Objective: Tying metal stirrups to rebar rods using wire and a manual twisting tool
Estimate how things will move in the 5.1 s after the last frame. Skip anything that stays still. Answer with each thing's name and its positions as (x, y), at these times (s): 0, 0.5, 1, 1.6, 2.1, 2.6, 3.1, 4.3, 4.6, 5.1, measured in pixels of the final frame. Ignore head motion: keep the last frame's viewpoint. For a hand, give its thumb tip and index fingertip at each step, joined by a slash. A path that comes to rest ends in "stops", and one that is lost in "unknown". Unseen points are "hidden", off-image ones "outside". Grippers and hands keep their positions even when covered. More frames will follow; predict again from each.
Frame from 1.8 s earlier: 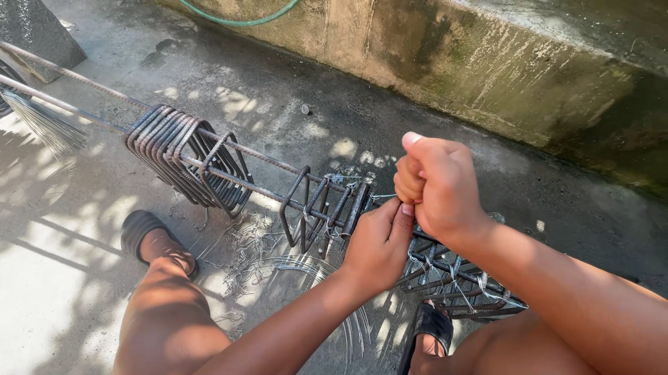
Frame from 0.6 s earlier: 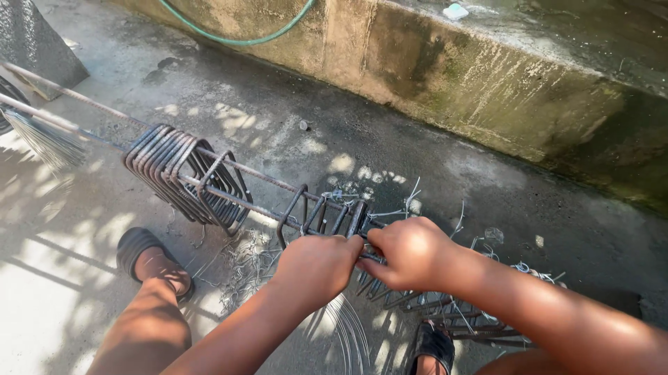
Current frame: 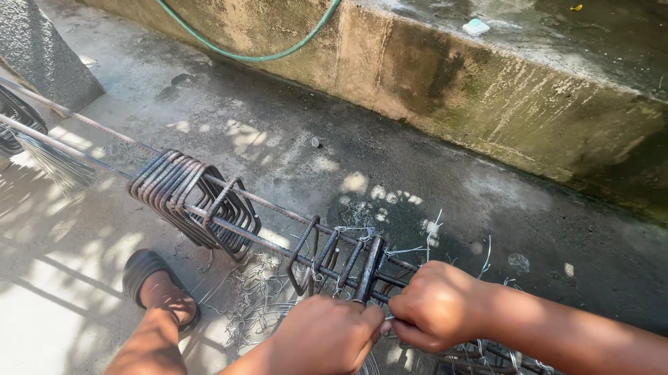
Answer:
looped silver tie wire: (388, 319) (381, 302) (384, 263) (424, 280) (464, 284) (449, 282) hidden (287, 241) (301, 249) (283, 246)
left hand: (381, 327)/(361, 326) (374, 305)/(363, 316) (374, 273)/(356, 277) (402, 298)/(384, 325) (435, 301)/(409, 332) (426, 293)/(401, 324) (419, 289)/(394, 319) (282, 255)/(287, 278) (295, 261)/(296, 283) (277, 258)/(282, 274)
right hand: (394, 323)/(420, 322) (393, 313)/(417, 315) (389, 259)/(410, 264) (462, 211)/(411, 213) (484, 194)/(403, 234) (452, 209)/(388, 240) (385, 260)/(355, 261) (565, 334)/(579, 325) (567, 343)/(580, 331) (597, 346)/(593, 317)

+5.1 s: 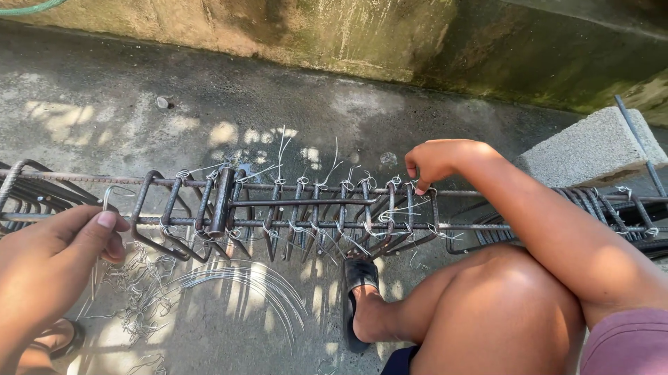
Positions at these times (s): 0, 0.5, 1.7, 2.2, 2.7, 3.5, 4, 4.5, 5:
looped silver tie wire: (106, 203) (96, 217) (110, 228) (124, 226) (144, 228) (151, 241) (144, 246) (133, 252) (124, 256)
left hand: (101, 217)/(121, 233) (94, 234)/(110, 240) (106, 245)/(112, 253) (120, 244)/(122, 251) (137, 246)/(135, 259) (138, 265)/(142, 281) (129, 269)/(138, 282) (114, 274)/(128, 281) (107, 280)/(116, 289)
right hand: (423, 194)/(419, 175) (447, 168)/(453, 169) (420, 202)/(416, 200) (390, 192)/(399, 187) (357, 220)/(354, 180) (321, 215)/(325, 185) (291, 209)/(300, 182) (285, 204)/(264, 194) (261, 201)/(236, 196)

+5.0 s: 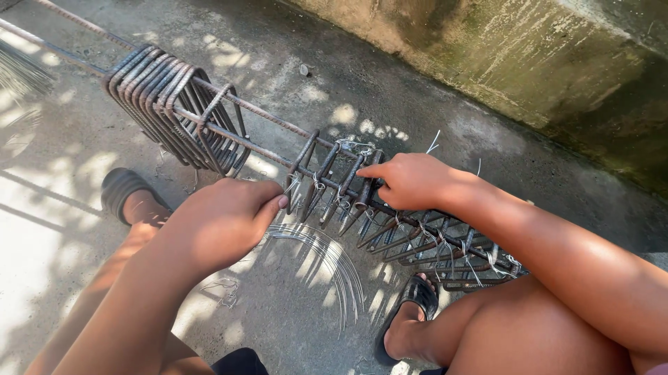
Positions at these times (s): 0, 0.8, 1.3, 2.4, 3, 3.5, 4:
looped silver tie wire: (291, 191) (284, 191) (340, 184) (386, 145) (297, 187) hidden hidden
dark metal T-handled twisting tool: (367, 187) (367, 187) (367, 187) (367, 187) (366, 281) (461, 212) (502, 243)
left hand: (278, 205)/(272, 215) (270, 209)/(267, 222) (315, 196)/(316, 223) (378, 145)/(398, 124) (280, 171)/(272, 174) (280, 142)/(278, 142) (287, 156)/(285, 159)
right hand: (390, 188)/(365, 175) (334, 184)/(316, 169) (355, 188)/(324, 149) (395, 109)/(372, 170) (380, 264)/(373, 255) (458, 172)/(449, 151) (557, 222)/(569, 207)

